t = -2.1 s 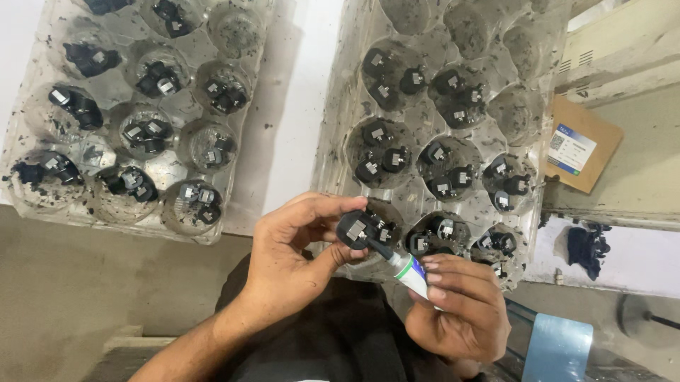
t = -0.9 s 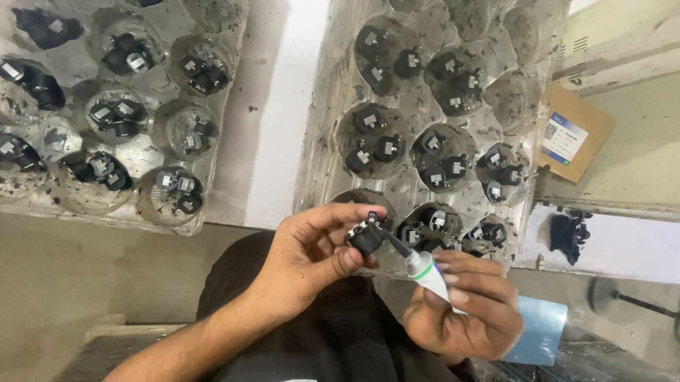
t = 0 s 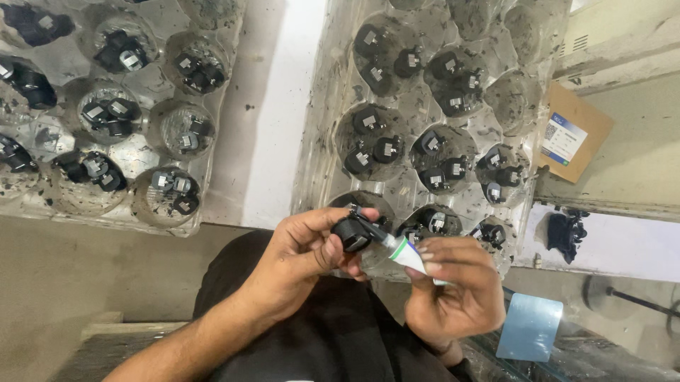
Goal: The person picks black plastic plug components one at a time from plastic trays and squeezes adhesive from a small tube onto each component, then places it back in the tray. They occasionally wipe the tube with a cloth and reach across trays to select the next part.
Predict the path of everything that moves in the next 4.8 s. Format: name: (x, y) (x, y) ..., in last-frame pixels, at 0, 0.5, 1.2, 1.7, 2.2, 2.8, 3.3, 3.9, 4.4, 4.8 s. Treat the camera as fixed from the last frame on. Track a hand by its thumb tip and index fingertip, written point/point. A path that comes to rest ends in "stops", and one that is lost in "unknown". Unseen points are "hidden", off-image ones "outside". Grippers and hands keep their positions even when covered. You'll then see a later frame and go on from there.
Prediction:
white adhesive tube with black nozzle: (407, 255) (445, 228) (504, 302) (528, 298) (499, 248) (455, 236) (442, 256) (413, 276) (411, 280) (415, 281)
black plastic plug component: (352, 231) (171, 113) (489, 98) (501, 87) stops
black plastic plug component: (191, 141) (191, 141) (191, 141) (191, 141) (191, 141) (174, 131) (292, 172) (353, 213) (361, 222) (362, 220)
left hand: (340, 240)/(365, 216) (186, 126)/(159, 93) (491, 108)/(501, 89) (519, 88)/(538, 58) (184, 113)/(174, 95) (192, 137)/(190, 122) (318, 192)/(317, 139) (349, 233)/(369, 188) (356, 245)/(379, 199) (363, 245)/(380, 197)
right hand: (412, 259)/(437, 264) (454, 235)/(472, 246) (508, 307)/(526, 319) (530, 303)/(550, 313) (506, 253)/(521, 261) (461, 242)/(481, 239) (439, 271)/(462, 266) (412, 277)/(438, 289) stops

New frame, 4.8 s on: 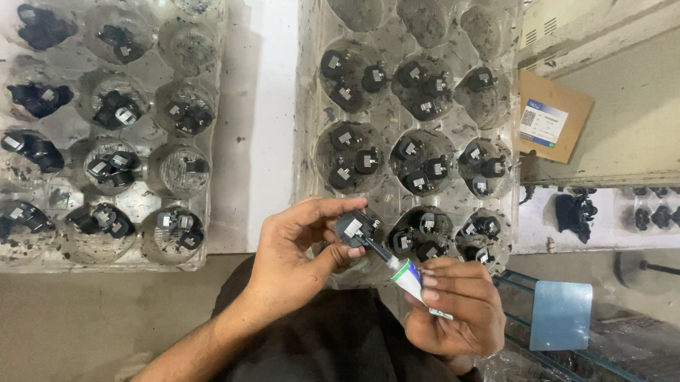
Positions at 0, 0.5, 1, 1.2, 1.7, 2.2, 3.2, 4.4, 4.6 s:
white adhesive tube with black nozzle: (408, 278) (417, 278) (433, 273) (433, 270) (462, 257) (614, 294) (619, 275) (498, 254) (481, 249)
black plastic plug component: (354, 228) (367, 238) (380, 246) (379, 241) (394, 230) (494, 123) (495, 115) (489, 112) (489, 112)
left hand: (356, 251)/(364, 205) (369, 259)/(377, 215) (379, 263)/(395, 228) (378, 255)/(395, 226) (400, 242)/(413, 214) (509, 142)/(515, 112) (524, 136)/(501, 109) (325, 211)/(318, 191) (331, 216)/(323, 197)
right hand: (407, 279)/(429, 286) (419, 284)/(443, 283) (437, 280)/(458, 282) (437, 273)/(459, 278) (470, 263)/(495, 269) (622, 300)/(638, 307) (621, 274)/(636, 270) (524, 262)/(526, 253) (507, 252)/(512, 240)

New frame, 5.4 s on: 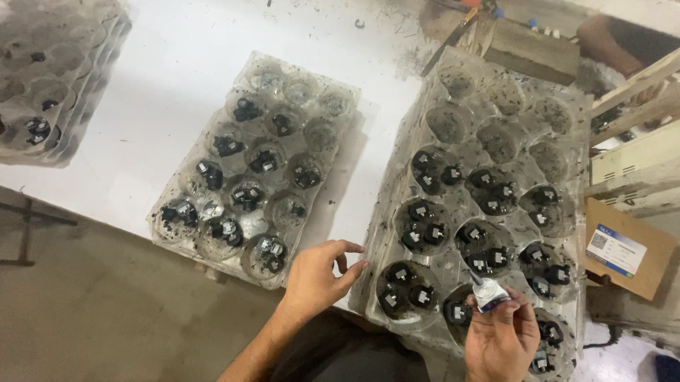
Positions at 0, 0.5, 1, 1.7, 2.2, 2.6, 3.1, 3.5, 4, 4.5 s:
white adhesive tube with black nozzle: (490, 294) (500, 298) (507, 297) (541, 283) (596, 333) outside outside outside outside outside
black plastic plug component: (297, 210) (299, 207) (300, 203) (337, 211) (492, 270) (538, 324) (532, 340) (529, 342) (520, 340) (526, 349)
left hand: (363, 265)/(359, 250) (320, 219)/(314, 210) (307, 211)/(299, 202) (354, 215)/(345, 202) (530, 299)/(517, 256) (563, 351)/(577, 310) (570, 368)/(579, 324) (570, 373)/(578, 327) (567, 369)/(571, 326) (577, 373)/(573, 334)
right hand: (513, 302)/(505, 296) (525, 310)/(514, 301) (532, 308)/(522, 303) (564, 291)/(545, 288) (609, 347)/(618, 349) outside outside outside outside outside

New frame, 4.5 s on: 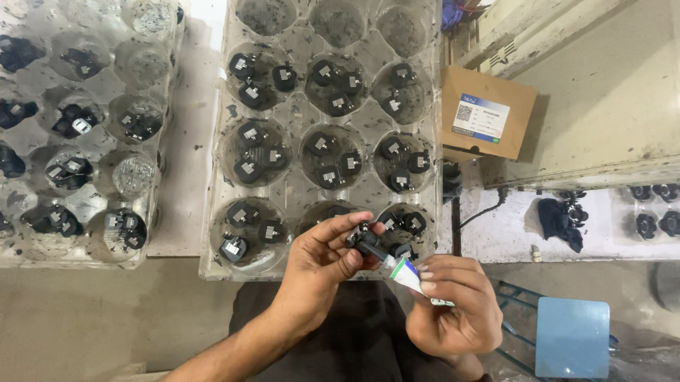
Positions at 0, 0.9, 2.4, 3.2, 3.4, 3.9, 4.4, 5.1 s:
white adhesive tube with black nozzle: (407, 275) (413, 261) (596, 295) (553, 243) (543, 239) (493, 225) (492, 230) (486, 232)
black plastic plug component: (362, 238) (367, 242) (465, 107) stops
grey cloth glove rag: (450, 179) (450, 179) (450, 179) (450, 179) (455, 177) (456, 206) (468, 214) (494, 211)
left hand: (363, 253)/(367, 215) (360, 252)/(378, 227) (476, 173)/(497, 139) (497, 203)/(478, 202) (483, 189)/(472, 193) (465, 217)/(459, 208) (474, 215)/(473, 215) (492, 221)/(491, 214)
right hand: (414, 274)/(431, 280) (421, 257)/(440, 270) (603, 301)/(618, 309) (560, 244)/(560, 242) (549, 240)/(551, 238) (496, 223)/(496, 223) (497, 228)/(494, 226) (492, 232)/(485, 238)

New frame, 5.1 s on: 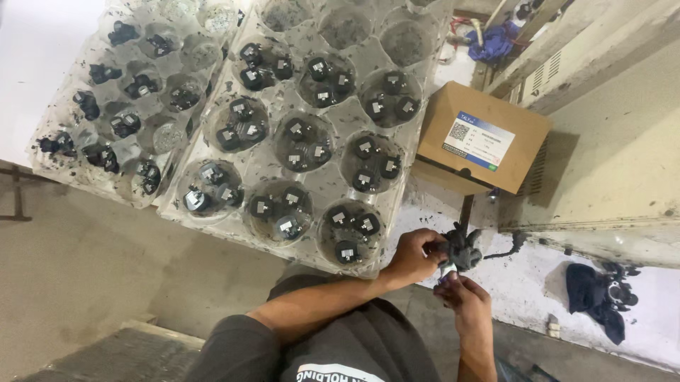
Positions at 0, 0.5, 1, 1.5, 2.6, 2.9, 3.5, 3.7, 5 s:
white adhesive tube with black nozzle: (448, 271) (437, 292) (437, 296) (438, 298) (433, 316) (437, 321) (429, 320) (438, 317) (457, 363)
grey cloth glove rag: (460, 248) (449, 269) (447, 271) (456, 273) (447, 285) (443, 283) (443, 291) (432, 279) (444, 313)
left hand: (444, 254)/(444, 245) (434, 266)/(436, 258) (433, 267)/(437, 255) (440, 268)/(450, 258) (440, 286)/(447, 276) (445, 283)/(445, 275) (439, 296)/(447, 288) (427, 284)/(438, 272) (438, 321)/(448, 321)
right hand: (454, 272)/(446, 278) (434, 305)/(446, 316) (431, 307)/(427, 306) (441, 298)/(424, 303) (438, 327)/(431, 329) (435, 337)/(433, 330) (428, 322)/(426, 323) (437, 328)/(442, 315) (469, 377)/(448, 354)

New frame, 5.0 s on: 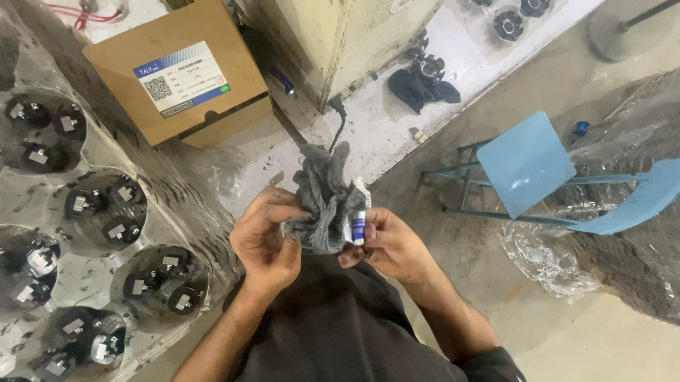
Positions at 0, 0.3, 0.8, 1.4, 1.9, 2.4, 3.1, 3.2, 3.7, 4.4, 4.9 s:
white adhesive tube with black nozzle: (357, 226) (356, 228) (337, 214) (315, 199) (296, 181) (341, 167) (202, 236) (166, 252) (53, 341) outside outside
grey cloth glove rag: (324, 202) (326, 208) (313, 195) (297, 175) (274, 171) (260, 140) (202, 164) (202, 164) hidden hidden hidden
left hand: (301, 222)/(304, 216) (297, 229)/(305, 222) (286, 221)/(293, 207) (282, 196)/(276, 186) (259, 186)/(259, 184) (290, 186)/(242, 156) outside/(73, 362) outside outside outside outside
right hand: (370, 226)/(348, 227) (365, 216)/(346, 214) (333, 211)/(325, 198) (316, 198)/(320, 186) (296, 184)/(299, 170) (353, 168)/(342, 158) (213, 239)/(201, 219) (177, 256)/(167, 233) (53, 358)/(66, 329) outside outside

